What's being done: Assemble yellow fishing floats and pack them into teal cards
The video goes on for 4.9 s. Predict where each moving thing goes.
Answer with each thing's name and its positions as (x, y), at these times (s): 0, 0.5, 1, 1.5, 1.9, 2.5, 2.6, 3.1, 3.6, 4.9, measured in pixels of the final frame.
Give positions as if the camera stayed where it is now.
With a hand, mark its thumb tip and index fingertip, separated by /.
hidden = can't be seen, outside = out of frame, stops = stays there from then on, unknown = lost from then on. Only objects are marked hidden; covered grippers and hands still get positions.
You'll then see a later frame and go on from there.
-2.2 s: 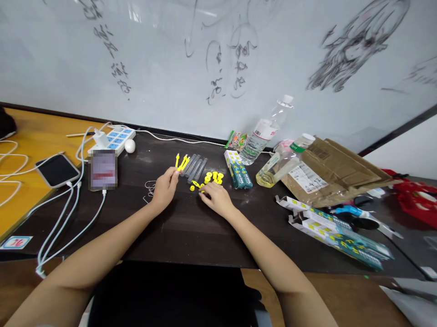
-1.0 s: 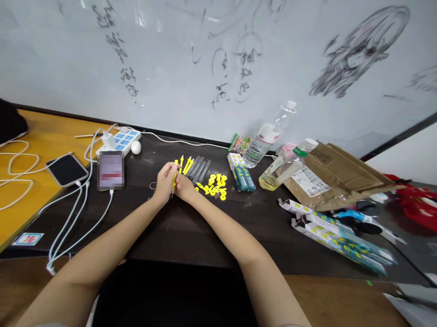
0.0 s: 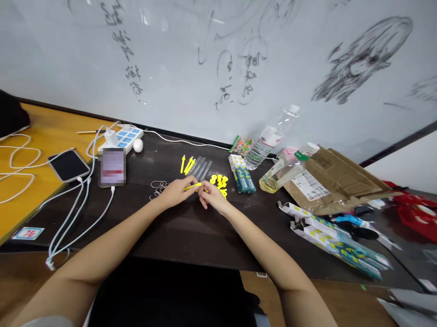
yellow fishing float stem: (193, 186) (200, 201) (202, 191) (202, 191) (199, 201) (204, 202) (212, 196) (218, 193) (216, 193) (209, 194)
left hand: (197, 188)/(196, 188) (202, 204)/(203, 205) (194, 180)/(188, 165) (202, 184)/(203, 185) (205, 195)/(207, 192) (209, 202)/(206, 205) (208, 202)/(206, 205) (208, 200)/(206, 201) (208, 198)/(206, 197) (208, 196)/(206, 194)
right hand: (197, 193)/(200, 191) (205, 210)/(205, 206) (208, 195)/(210, 201) (202, 204)/(207, 207) (207, 206)/(205, 205) (216, 190)/(218, 191) (224, 184)/(225, 187) (233, 181)/(233, 183) (229, 183)/(231, 183) (213, 194)/(215, 192)

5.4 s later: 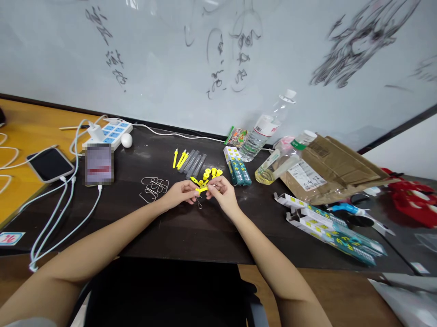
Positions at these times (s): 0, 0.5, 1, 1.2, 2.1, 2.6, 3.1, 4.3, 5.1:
yellow fishing float stem: (202, 190) (208, 186) (220, 180) (210, 186) (192, 189) (195, 181) (190, 190) (184, 192) (182, 195)
left hand: (200, 194)/(197, 192) (199, 194)/(195, 190) (198, 194)/(193, 190) (198, 196)/(196, 191) (199, 195)/(198, 187) (193, 181)/(192, 178) (193, 178)/(192, 181) (194, 184)/(193, 184) (194, 185)/(192, 184)
right hand: (208, 187)/(210, 185) (218, 180)/(221, 180) (231, 172)/(234, 173) (224, 175)/(227, 177) (205, 189)/(204, 188) (209, 185)/(209, 184) (203, 198)/(195, 197) (202, 207)/(198, 206) (194, 207)/(190, 206)

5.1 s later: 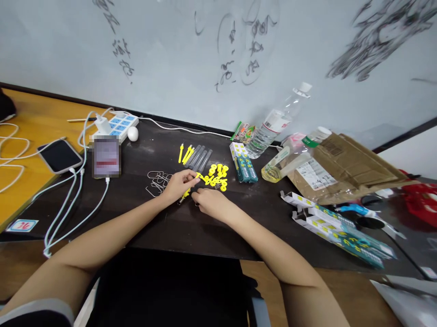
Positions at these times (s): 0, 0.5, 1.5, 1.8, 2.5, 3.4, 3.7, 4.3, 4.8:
yellow fishing float stem: (188, 190) (188, 190) (191, 196) (193, 193) (194, 192) (190, 195) (189, 187) (188, 185) (190, 181)
left hand: (200, 181)/(198, 179) (200, 183)/(198, 181) (205, 188)/(203, 188) (205, 192)/(200, 189) (204, 187)/(201, 191) (204, 182)/(203, 187) (196, 172)/(197, 176) (194, 170)/(191, 173) (193, 168)/(190, 171)
right hand: (200, 202)/(195, 201) (203, 200)/(202, 197) (206, 184)/(209, 186) (207, 182)/(210, 185) (207, 183)/(210, 185) (208, 181)/(212, 183) (205, 184)/(209, 185) (198, 197)/(197, 194) (190, 201)/(191, 202)

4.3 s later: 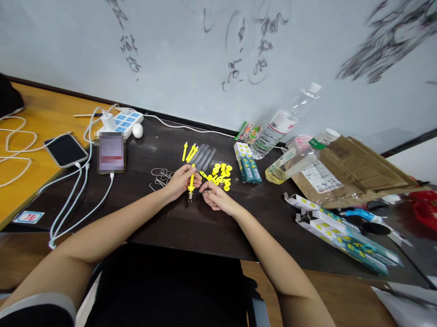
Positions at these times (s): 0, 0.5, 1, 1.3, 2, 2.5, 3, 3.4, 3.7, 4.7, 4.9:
yellow fishing float stem: (192, 183) (194, 179) (194, 178) (195, 175) (193, 177) (193, 173) (214, 189) stops
left hand: (199, 168)/(195, 172) (198, 166)/(194, 169) (196, 165)/(197, 167) (194, 163)/(192, 166) (194, 163)/(188, 169) (196, 164)/(194, 170) (214, 197)/(213, 196) (212, 193)/(211, 192) (212, 192)/(210, 192) (210, 194)/(207, 193) (210, 195)/(206, 194)
right hand: (201, 195)/(201, 192) (194, 199)/(194, 200) (194, 198)/(198, 199) (203, 188)/(197, 192) (200, 193)/(198, 197) (211, 183)/(210, 187) (229, 169)/(230, 178) (220, 175)/(222, 179) (209, 189)/(212, 182) (216, 182)/(213, 175) (221, 178)/(218, 172)

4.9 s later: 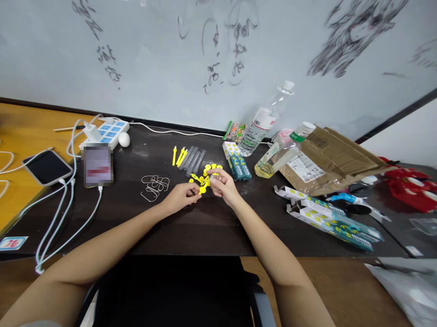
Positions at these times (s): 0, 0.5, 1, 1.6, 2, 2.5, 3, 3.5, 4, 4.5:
yellow fishing float stem: (203, 188) (204, 189) (204, 190) (204, 190) (203, 190) (195, 177) stops
left hand: (202, 197)/(199, 197) (200, 196)/(199, 197) (201, 196)/(200, 196) (201, 195)/(201, 198) (199, 193)/(203, 194) (198, 183)/(198, 184) (200, 184)/(197, 186) (200, 185)/(198, 186) (201, 186)/(198, 186) (200, 185)/(195, 183)
right hand: (210, 180)/(208, 174) (215, 175)/(215, 176) (216, 179)/(214, 179) (217, 176)/(221, 178) (219, 182)/(222, 184) (217, 172)/(218, 176) (204, 181)/(207, 184) (204, 183)/(212, 185) (201, 188)/(205, 183) (197, 192)/(203, 187)

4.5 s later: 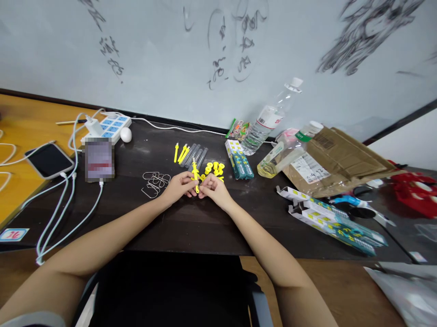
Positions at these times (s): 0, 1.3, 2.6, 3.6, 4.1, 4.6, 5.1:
yellow fishing float stem: (196, 178) (197, 179) (194, 179) (188, 182) (195, 183) (186, 194) (187, 194)
left hand: (202, 183)/(197, 181) (202, 185)/(197, 182) (200, 182)/(195, 181) (196, 189)/(206, 187) (196, 186)/(198, 187) (200, 181)/(194, 184) (201, 184)/(196, 185)
right hand: (198, 190)/(204, 185) (199, 186)/(203, 187) (203, 194)/(203, 191) (200, 193)/(208, 195) (205, 183)/(208, 185) stops

